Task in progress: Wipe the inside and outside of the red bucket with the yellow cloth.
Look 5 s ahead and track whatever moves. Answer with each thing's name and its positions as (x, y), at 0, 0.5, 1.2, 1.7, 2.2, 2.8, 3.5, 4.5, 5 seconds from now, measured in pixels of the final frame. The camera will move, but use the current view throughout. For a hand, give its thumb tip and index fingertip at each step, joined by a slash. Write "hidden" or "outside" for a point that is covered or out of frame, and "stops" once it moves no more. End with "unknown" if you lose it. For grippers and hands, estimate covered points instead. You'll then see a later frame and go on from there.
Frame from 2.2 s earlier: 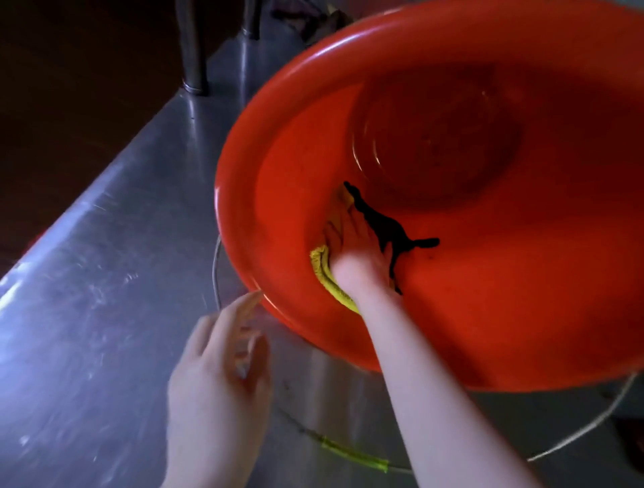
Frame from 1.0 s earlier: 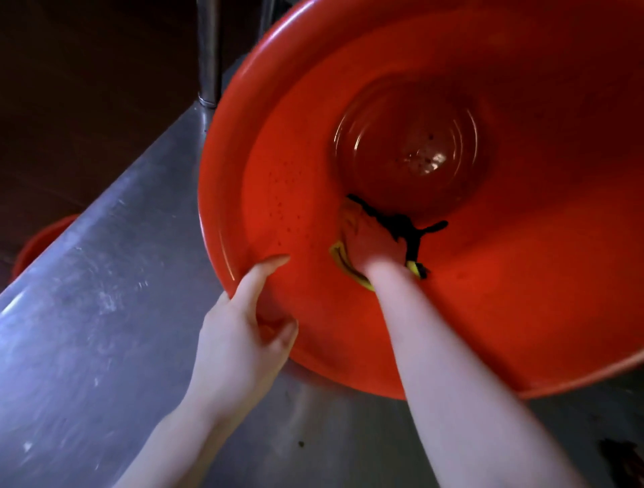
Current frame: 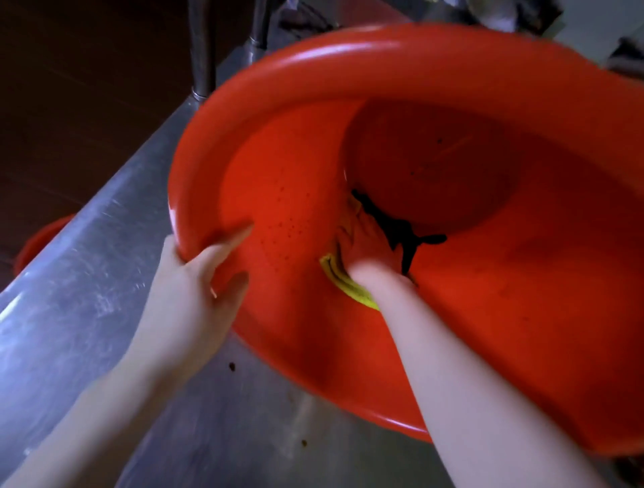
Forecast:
red bucket with wire handle: (428, 231) (397, 200) (396, 203) (383, 198) (411, 207) (395, 195) (393, 205) (457, 168) (492, 148)
yellow cloth with dark backing: (372, 250) (304, 308) (313, 294) (339, 224) (369, 246) (340, 248) (349, 231) (374, 272) (441, 102)
left hand: (242, 280)/(248, 223) (246, 305)/(241, 250) (251, 303)/(244, 248) (223, 274)/(218, 215) (250, 309)/(255, 252) (251, 301)/(242, 243) (249, 301)/(242, 246) (159, 113)/outside outside
right hand: (340, 229)/(348, 207) (256, 309)/(257, 269) (266, 295)/(270, 260) (315, 198)/(325, 176) (336, 222)/(336, 201) (311, 224)/(329, 198) (323, 205)/(340, 192) (391, 239)/(371, 175) (446, 109)/(452, 33)

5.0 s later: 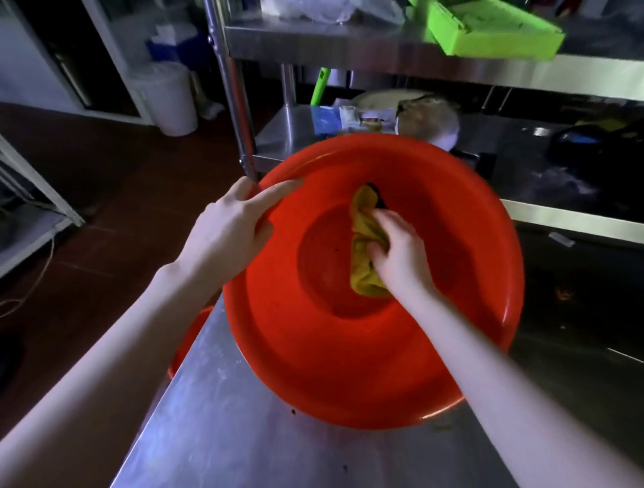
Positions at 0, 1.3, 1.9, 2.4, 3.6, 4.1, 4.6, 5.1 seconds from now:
red bucket with wire handle: (372, 282) (342, 242) (342, 244) (346, 242) (349, 234) (350, 239) (356, 241) (357, 244)
yellow cloth with dark backing: (369, 244) (348, 225) (301, 288) (351, 298) (324, 278) (327, 234) (367, 283) (308, 293)
left hand: (266, 222)/(298, 174) (248, 192)/(284, 147) (247, 194)/(282, 149) (248, 198)/(286, 150) (242, 204)/(274, 156) (247, 202)/(279, 155) (257, 199)/(291, 152) (255, 205)/(290, 158)
right hand: (373, 247)/(366, 211) (345, 244)/(341, 218) (293, 286)/(292, 275) (343, 294)/(341, 297) (314, 291)/(301, 289) (323, 228)/(315, 210) (369, 286)/(359, 265) (310, 299)/(302, 286)

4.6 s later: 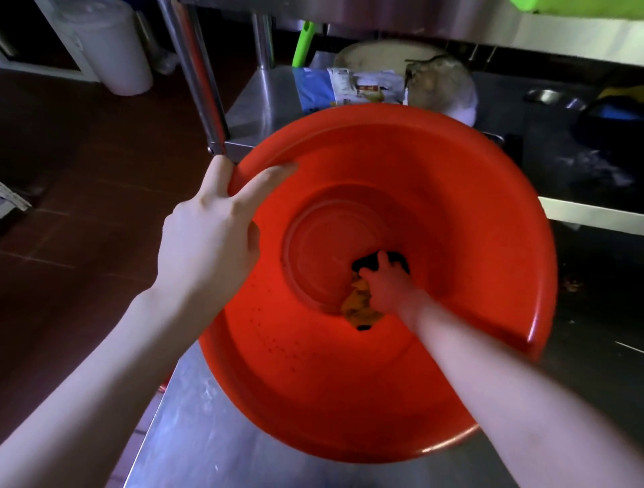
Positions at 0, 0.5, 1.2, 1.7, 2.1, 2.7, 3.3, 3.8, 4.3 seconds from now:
red bucket with wire handle: (377, 280) (378, 283) (376, 273) (384, 278) (372, 277) (338, 330) (288, 409) (276, 375) (299, 357)
yellow cloth with dark backing: (370, 290) (305, 306) (348, 227) (335, 293) (418, 314) (570, 346) (300, 340) (381, 327) (259, 319)
left hand: (239, 224)/(284, 158) (237, 234)/(284, 167) (237, 230)/(278, 163) (237, 254)/(264, 181) (247, 303)/(241, 230) (406, 419)/(388, 336) (202, 301)/(191, 235) (173, 285)/(163, 234) (163, 265)/(161, 220)
right hand: (374, 294)/(360, 268) (308, 314)/(297, 297) (331, 240)/(323, 211) (328, 286)/(311, 279) (424, 303)/(379, 263) (612, 323)/(642, 237) (266, 334)/(272, 252) (373, 294)/(378, 262) (220, 337)/(228, 273)

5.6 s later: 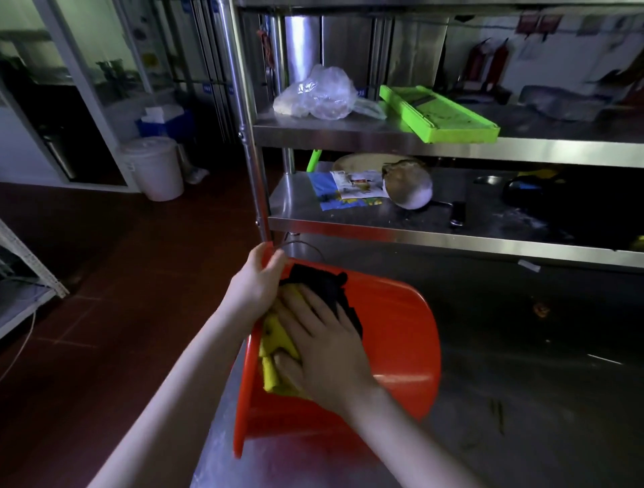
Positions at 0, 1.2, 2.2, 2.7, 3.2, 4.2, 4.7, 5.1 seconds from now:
red bucket with wire handle: (342, 352) (337, 356) (332, 350) (337, 344) (343, 342) (349, 327) (350, 329) (358, 337)
yellow cloth with dark backing: (302, 327) (297, 327) (377, 312) (312, 306) (303, 302) (307, 307) (313, 293) (335, 317)
left hand: (286, 253)/(274, 233) (276, 263)/(257, 259) (263, 276)/(243, 241) (257, 305)/(249, 265) (253, 327)/(250, 286) (271, 321)/(271, 285) (271, 324)/(267, 288) (287, 267)/(283, 221)
right hand: (279, 350)/(278, 303) (271, 335)/(278, 295) (368, 283)/(374, 283) (300, 292)/(303, 272) (285, 286)/(294, 272) (285, 309)/(289, 279) (296, 275)/(307, 272) (320, 311)/(325, 285)

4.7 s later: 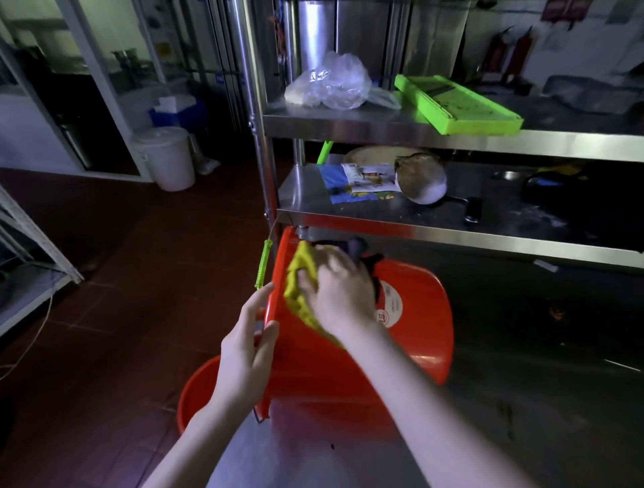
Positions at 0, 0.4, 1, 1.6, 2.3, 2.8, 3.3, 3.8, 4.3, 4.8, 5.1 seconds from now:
red bucket with wire handle: (357, 327) (365, 335) (352, 327) (333, 338) (327, 326) (317, 336) (305, 335) (318, 336) (315, 342) (319, 322) (329, 321)
yellow cloth with dark backing: (320, 288) (342, 313) (327, 299) (289, 315) (289, 304) (295, 293) (356, 317) (302, 314) (280, 317) (373, 299) (290, 308)
left hand: (276, 319)/(274, 282) (294, 261)/(291, 214) (271, 312)/(269, 267) (271, 264)/(252, 232) (247, 298)/(246, 265) (234, 336)/(228, 298) (222, 294)/(222, 270) (220, 320)/(225, 292) (230, 286)/(231, 269) (245, 307)/(248, 276) (241, 309)/(245, 279)
right hand: (304, 270)/(315, 266) (327, 307)/(333, 280) (314, 289)/(319, 268) (255, 334)/(265, 294) (265, 305)/(268, 274) (279, 274)/(290, 269) (351, 294)/(361, 285) (287, 308)/(291, 283) (250, 324)/(259, 291) (369, 270)/(377, 272) (267, 313)/(270, 280)

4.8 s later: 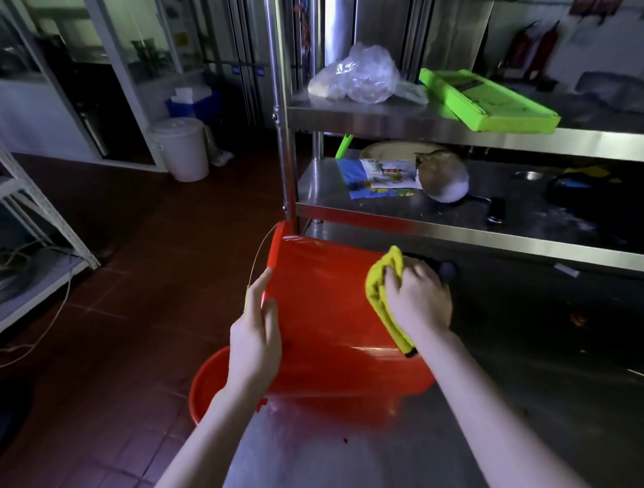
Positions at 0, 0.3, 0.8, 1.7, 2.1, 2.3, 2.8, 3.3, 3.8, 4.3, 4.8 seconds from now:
red bucket with wire handle: (342, 317) (352, 317) (344, 326) (336, 310) (334, 318) (339, 321) (328, 332) (330, 341) (332, 338) (342, 321) (321, 320)
yellow cloth with dark backing: (394, 297) (312, 302) (316, 295) (356, 327) (381, 283) (344, 313) (301, 271) (313, 301) (358, 336) (395, 290) (358, 335)
left hand: (268, 299)/(273, 269) (265, 301)/(269, 271) (263, 292)/(266, 278) (269, 265)/(272, 236) (257, 293)/(263, 261) (254, 301)/(259, 270) (252, 279)/(245, 270) (258, 253)/(258, 220) (254, 263)/(260, 244) (255, 288)/(256, 254) (258, 255)/(249, 210)
right hand: (392, 268)/(399, 270) (290, 306)/(292, 273) (299, 290)/(304, 272) (331, 353)/(333, 311) (375, 257)/(381, 266) (319, 325)/(323, 296) (286, 249)/(295, 254) (298, 285)/(300, 268) (342, 362)/(332, 318) (390, 262)/(390, 267) (345, 363)/(327, 318)

